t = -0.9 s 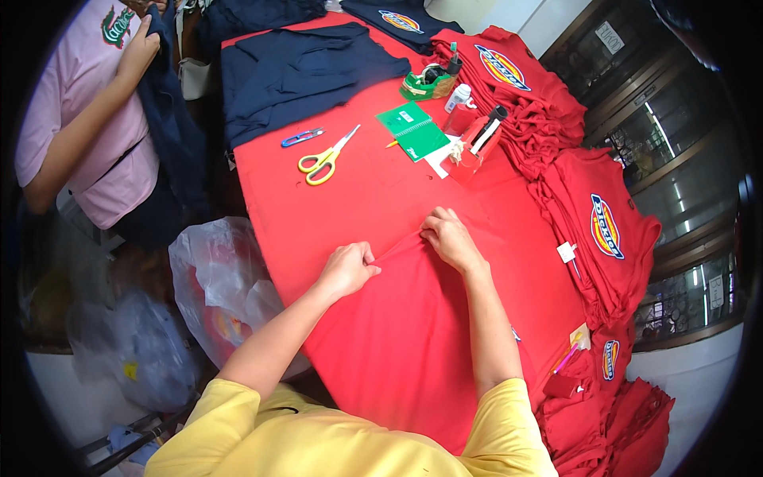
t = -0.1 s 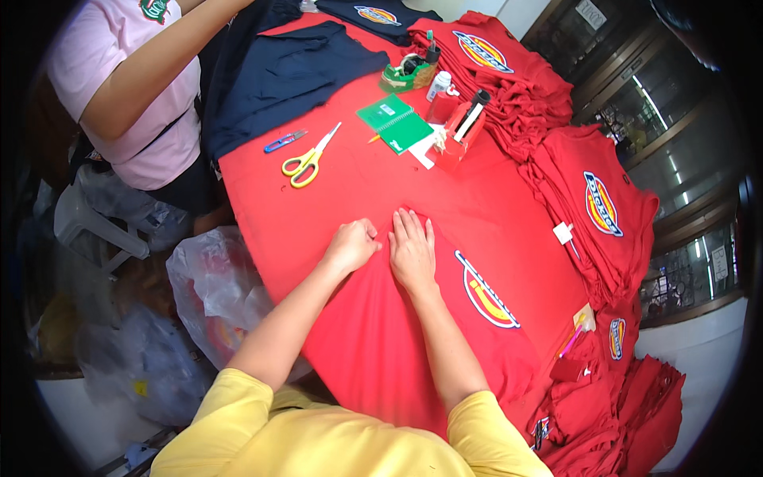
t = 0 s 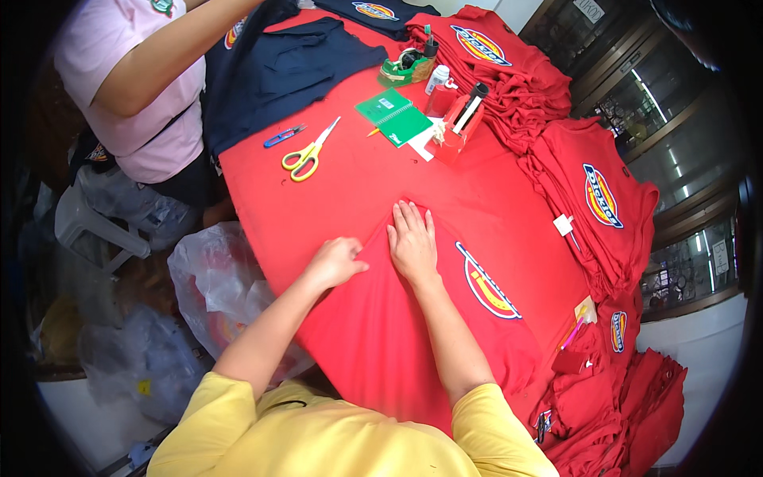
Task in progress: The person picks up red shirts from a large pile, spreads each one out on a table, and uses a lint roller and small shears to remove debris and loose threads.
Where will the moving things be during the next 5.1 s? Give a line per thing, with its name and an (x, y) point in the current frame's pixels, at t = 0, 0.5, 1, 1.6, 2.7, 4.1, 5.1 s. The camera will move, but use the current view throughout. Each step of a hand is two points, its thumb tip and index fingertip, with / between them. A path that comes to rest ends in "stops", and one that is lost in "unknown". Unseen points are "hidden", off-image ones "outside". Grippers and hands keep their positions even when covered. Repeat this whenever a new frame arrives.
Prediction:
red sleeveless Dickies shirt: (417, 320) (412, 322) (400, 329) (401, 339) (434, 313) (470, 334) (483, 360)
left hand: (366, 264)/(354, 257) (340, 292)/(328, 281) (297, 355)/(293, 352) (266, 357)/(263, 352) (416, 206)/(418, 183) (406, 231)/(427, 230) (457, 336)/(464, 326)
right hand: (392, 227)/(400, 207) (378, 232)/(404, 205) (374, 230)/(405, 202) (400, 233)/(426, 204) (491, 378)/(507, 363) (451, 387)/(456, 379) (481, 410)/(489, 403)

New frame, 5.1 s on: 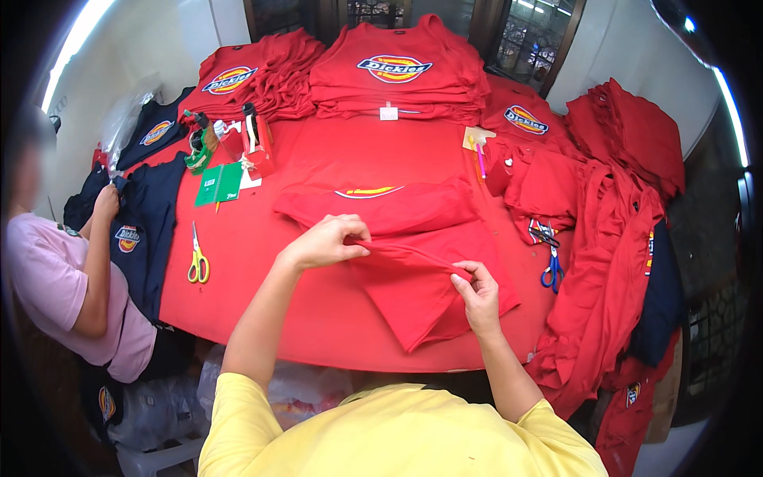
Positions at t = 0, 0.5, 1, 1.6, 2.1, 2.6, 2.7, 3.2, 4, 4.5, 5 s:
red sleeveless Dickies shirt: (405, 248) (393, 251) (371, 276) (374, 276) (367, 275) (358, 289) (355, 286) (350, 279) (369, 261) (382, 270) (377, 277)
left hand: (366, 255)/(366, 244) (298, 239)/(301, 233) (265, 268)/(265, 272) (327, 367)/(327, 371) (301, 385)/(305, 384) (304, 374)/(302, 376) (304, 376)/(300, 379) (320, 378)/(305, 370) (349, 306)/(339, 294) (343, 228)/(334, 211) (378, 243)/(378, 214)
right hand: (453, 277)/(454, 267) (422, 325)/(421, 316) (339, 379)/(332, 370) (338, 325)/(322, 302) (315, 290)/(306, 267) (284, 248)/(281, 250) (282, 242)/(280, 242) (281, 221)/(279, 211) (338, 341)/(321, 336) (388, 407)/(397, 393) (390, 250)/(387, 257)

